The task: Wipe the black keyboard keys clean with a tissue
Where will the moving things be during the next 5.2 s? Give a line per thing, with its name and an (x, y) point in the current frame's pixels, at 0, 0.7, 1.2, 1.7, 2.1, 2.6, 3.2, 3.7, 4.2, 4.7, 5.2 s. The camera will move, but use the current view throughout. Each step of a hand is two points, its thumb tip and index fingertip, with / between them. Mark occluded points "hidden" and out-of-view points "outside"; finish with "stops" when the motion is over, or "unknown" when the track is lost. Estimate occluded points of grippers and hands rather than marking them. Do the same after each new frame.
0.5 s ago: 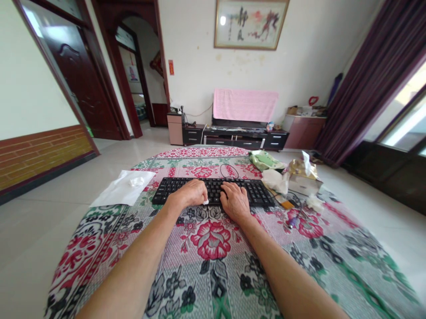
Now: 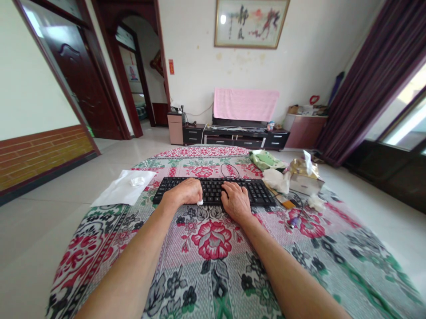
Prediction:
small crumpled white tissue: (200, 202) (211, 203) (203, 199) (206, 193) (207, 186) (202, 186) (208, 183) (206, 179) (209, 179) (197, 176) (199, 175)
left hand: (198, 197)/(203, 202) (206, 199)/(212, 203) (198, 197)/(205, 200) (201, 192)/(206, 193) (202, 184)/(207, 188) (200, 187)/(203, 187) (204, 181)/(208, 185) (202, 178)/(207, 181) (206, 177)/(211, 181) (192, 176)/(198, 177) (192, 175)/(199, 175)
right hand: (223, 192)/(221, 187) (224, 191)/(221, 187) (224, 191)/(221, 186) (224, 191)/(221, 187) (224, 191)/(221, 187) (224, 191)/(221, 187) (223, 191)/(221, 187) (224, 192)/(221, 187) (224, 191)/(221, 186) (224, 191)/(221, 186) (209, 199)/(205, 191)

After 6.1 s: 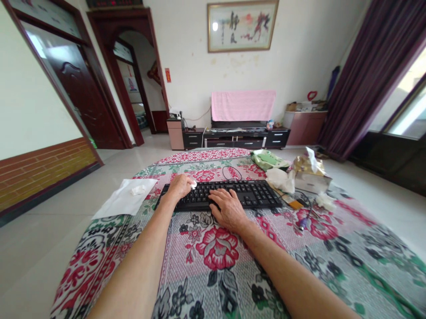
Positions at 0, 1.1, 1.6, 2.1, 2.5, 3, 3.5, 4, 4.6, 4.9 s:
small crumpled white tissue: (194, 184) (182, 181) (184, 186) (196, 189) (200, 190) (202, 195) (202, 199) (201, 202) (202, 205) (187, 206)
left hand: (188, 184)/(195, 184) (176, 181)/(181, 180) (177, 186)/(184, 185) (191, 191)/(196, 193) (195, 192)/(200, 195) (197, 197)/(204, 200) (196, 201)/(203, 204) (193, 203)/(200, 207) (196, 206)/(201, 211) (183, 205)/(191, 208)
right hand: (211, 205)/(207, 198) (211, 205)/(207, 198) (211, 205)/(207, 198) (211, 205)/(209, 197) (212, 208)/(210, 197) (213, 208)/(213, 196) (213, 208)/(213, 197) (213, 208)/(213, 196) (219, 210)/(213, 196) (220, 209)/(213, 197)

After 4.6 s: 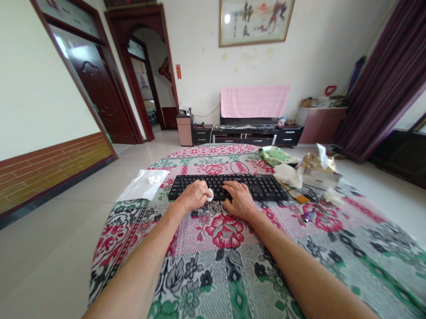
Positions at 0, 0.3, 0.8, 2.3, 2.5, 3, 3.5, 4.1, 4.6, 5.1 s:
small crumpled white tissue: (210, 195) (197, 195) (199, 194) (203, 187) (203, 187) (201, 188) (196, 180) (197, 176) (198, 173) (190, 172)
left hand: (205, 195)/(210, 200) (194, 194)/(200, 197) (195, 193)/(201, 195) (201, 189)/(204, 191) (200, 189)/(202, 192) (199, 190)/(200, 192) (194, 182)/(196, 184) (195, 175)/(198, 177) (194, 174)/(198, 175) (188, 171)/(190, 171)
right hand: (227, 200)/(221, 187) (227, 199)/(221, 188) (226, 199)/(221, 187) (221, 201)/(213, 195) stops

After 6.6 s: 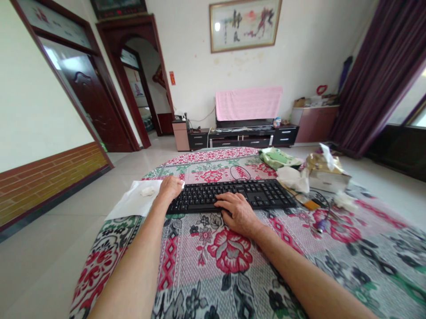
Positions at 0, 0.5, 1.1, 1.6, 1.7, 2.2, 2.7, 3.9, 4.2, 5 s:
small crumpled white tissue: (182, 184) (185, 185) (193, 183) (178, 183) (176, 183) (194, 182) (220, 196) (197, 190) (183, 190) (191, 196)
left hand: (179, 186)/(183, 187) (183, 185)/(186, 185) (189, 184)/(193, 187) (174, 184)/(178, 184) (173, 183)/(177, 183) (188, 183)/(195, 182) (216, 196)/(221, 189) (174, 187)/(179, 183) (173, 190)/(179, 185) (173, 190)/(181, 187)
right hand: (224, 211)/(214, 206) (224, 211)/(214, 206) (223, 210)/(213, 206) (223, 210)/(214, 206) (223, 210)/(214, 206) (222, 211)/(214, 206) (224, 200)/(222, 195) (199, 191)/(195, 191) (186, 188)/(183, 191) (195, 193)/(190, 196)

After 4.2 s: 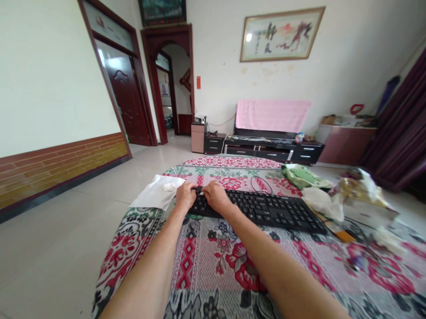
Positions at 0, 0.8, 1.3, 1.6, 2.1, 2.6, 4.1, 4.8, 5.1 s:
small crumpled white tissue: (202, 192) (210, 200) (210, 202) (203, 205) (206, 204) (223, 189) (209, 189) (200, 193) (203, 196)
left hand: (192, 190)/(199, 186) (193, 190)/(200, 189) (193, 191)/(199, 189) (192, 191)/(199, 189) (192, 190)/(198, 186) (219, 188)/(221, 192) (204, 190)/(209, 189) (196, 193)/(201, 194) (199, 197)/(203, 198)
right hand: (206, 191)/(202, 193) (215, 198)/(209, 199) (214, 201)/(207, 202) (208, 203)/(200, 204) (212, 203)/(205, 204) (226, 192)/(224, 190) (229, 198)/(223, 196) stops

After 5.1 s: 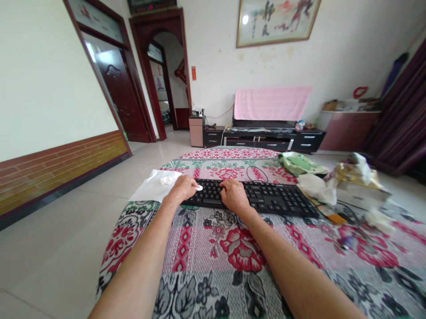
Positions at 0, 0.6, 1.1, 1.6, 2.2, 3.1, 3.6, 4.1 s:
small crumpled white tissue: (199, 188) (196, 197) (190, 195) (194, 177) (202, 180) (249, 192) (301, 178) hidden
left hand: (195, 189)/(199, 190) (192, 198)/(196, 197) (187, 196)/(190, 196) (189, 179)/(193, 177) (197, 182)/(200, 180) (242, 196)/(248, 190) (234, 195)/(240, 194) (197, 179)/(201, 178)
right hand: (224, 189)/(219, 187) (224, 189)/(219, 187) (224, 189)/(219, 187) (223, 189)/(219, 187) (220, 188)/(216, 183) (257, 196)/(250, 189) (309, 182)/(301, 180) (273, 179)/(268, 176)

